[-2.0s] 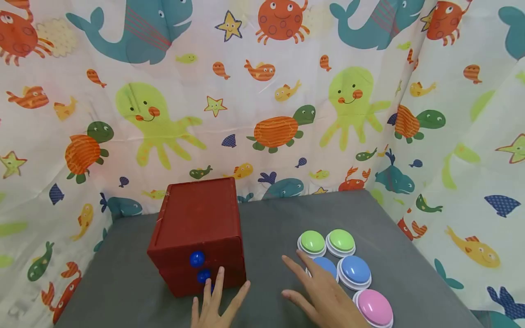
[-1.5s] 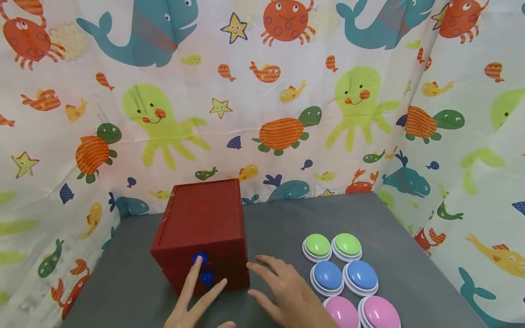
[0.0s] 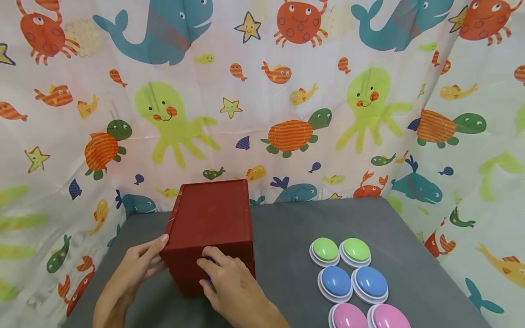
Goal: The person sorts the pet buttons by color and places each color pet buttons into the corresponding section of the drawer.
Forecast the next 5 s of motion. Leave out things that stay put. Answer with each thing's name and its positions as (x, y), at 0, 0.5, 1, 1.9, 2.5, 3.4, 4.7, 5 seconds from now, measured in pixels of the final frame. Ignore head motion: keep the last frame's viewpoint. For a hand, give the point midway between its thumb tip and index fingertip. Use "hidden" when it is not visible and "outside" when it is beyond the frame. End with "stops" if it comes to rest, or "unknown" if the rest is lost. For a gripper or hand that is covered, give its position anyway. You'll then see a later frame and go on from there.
red drawer with blue knob: (207, 255) (206, 261) (203, 275) (200, 284) stops
green pet button: (325, 251) (325, 251) (325, 251) (325, 251) (325, 251) (324, 253) (224, 243) (179, 271)
right hand: (201, 272) (200, 279) (189, 311) (201, 317) (304, 247) (313, 252) (218, 244) (172, 268)

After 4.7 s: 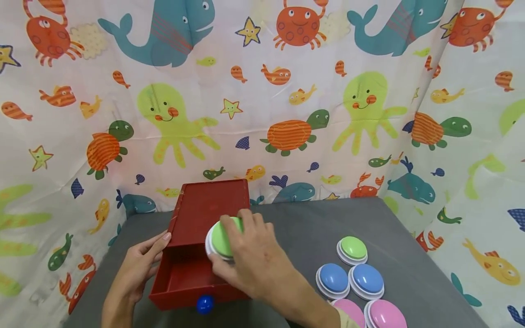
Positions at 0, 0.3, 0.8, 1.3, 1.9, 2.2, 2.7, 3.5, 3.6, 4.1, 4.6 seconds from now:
green pet button: (226, 239) (183, 266) (181, 270) (179, 275) (181, 277) (187, 276) stops
right hand: (221, 239) (176, 262) (169, 261) (169, 270) (172, 270) (185, 261) (256, 225) (344, 241) (349, 243) (347, 249) (344, 244)

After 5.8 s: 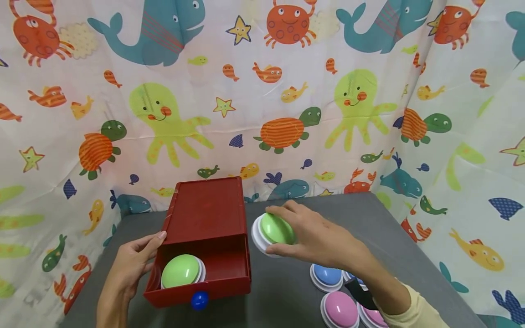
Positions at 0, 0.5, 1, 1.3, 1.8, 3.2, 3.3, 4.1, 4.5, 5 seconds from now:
red drawer with blue knob: (200, 278) (200, 278) (200, 278) (200, 278) (200, 278) (204, 249) stops
red drawer with blue knob: hidden hidden hidden hidden hidden (207, 266) (207, 266) (207, 266) (207, 265) (205, 279)
green pet button: (274, 233) (219, 262) (220, 268) (221, 271) (223, 265) hidden hidden hidden hidden hidden
right hand: (268, 232) (216, 261) (212, 266) (215, 270) (219, 270) (206, 254) (206, 253) (207, 272) (206, 276) (200, 305)

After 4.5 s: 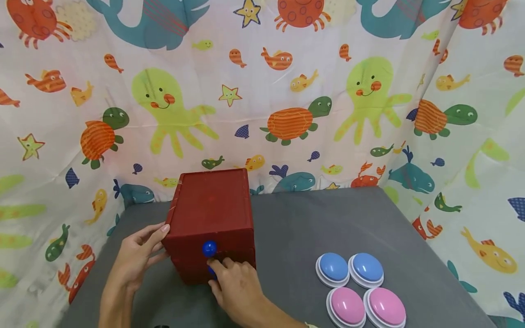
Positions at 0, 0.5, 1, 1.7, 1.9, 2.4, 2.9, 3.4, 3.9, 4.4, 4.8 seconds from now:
red drawer with blue knob: (212, 261) (210, 276) (211, 284) stops
blue pet button: (333, 269) (333, 269) (333, 269) (333, 269) (332, 268) (331, 267) (331, 267) (316, 249) (263, 256) (187, 278) (185, 270)
right hand: (211, 271) (205, 301) (205, 320) (249, 293) (292, 258) (317, 269) (320, 268) (307, 250) (254, 257) (183, 292) (175, 292)

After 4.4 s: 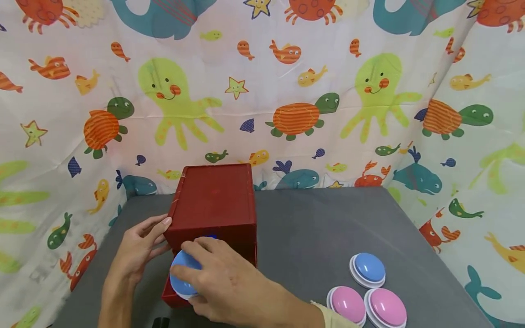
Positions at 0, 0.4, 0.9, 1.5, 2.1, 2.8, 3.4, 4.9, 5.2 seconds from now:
blue pet button: (368, 269) (368, 269) (368, 269) (368, 269) (368, 269) (368, 269) (367, 269) (319, 252) (285, 259)
right hand: (186, 286) (177, 286) (182, 294) (181, 295) (207, 291) (333, 248) (355, 268) (313, 253) (277, 261)

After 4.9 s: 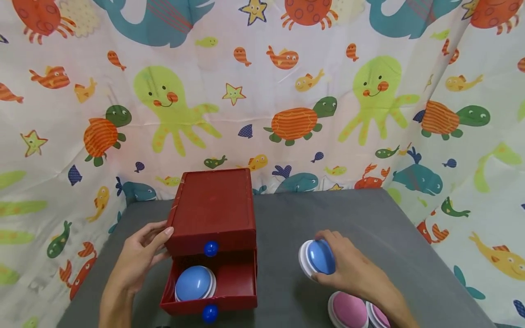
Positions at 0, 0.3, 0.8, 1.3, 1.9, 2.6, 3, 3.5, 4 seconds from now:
red drawer with blue knob: (211, 287) (211, 287) (211, 287) (211, 287) (211, 287) (211, 286) (213, 278) (214, 264) (215, 260)
blue pet button: (318, 259) (283, 267) (236, 269) (232, 275) (232, 279) (235, 274) (235, 274) hidden hidden
right hand: (312, 258) (276, 268) (233, 274) (226, 279) (230, 280) (202, 320) (212, 305) (221, 273) (219, 268)

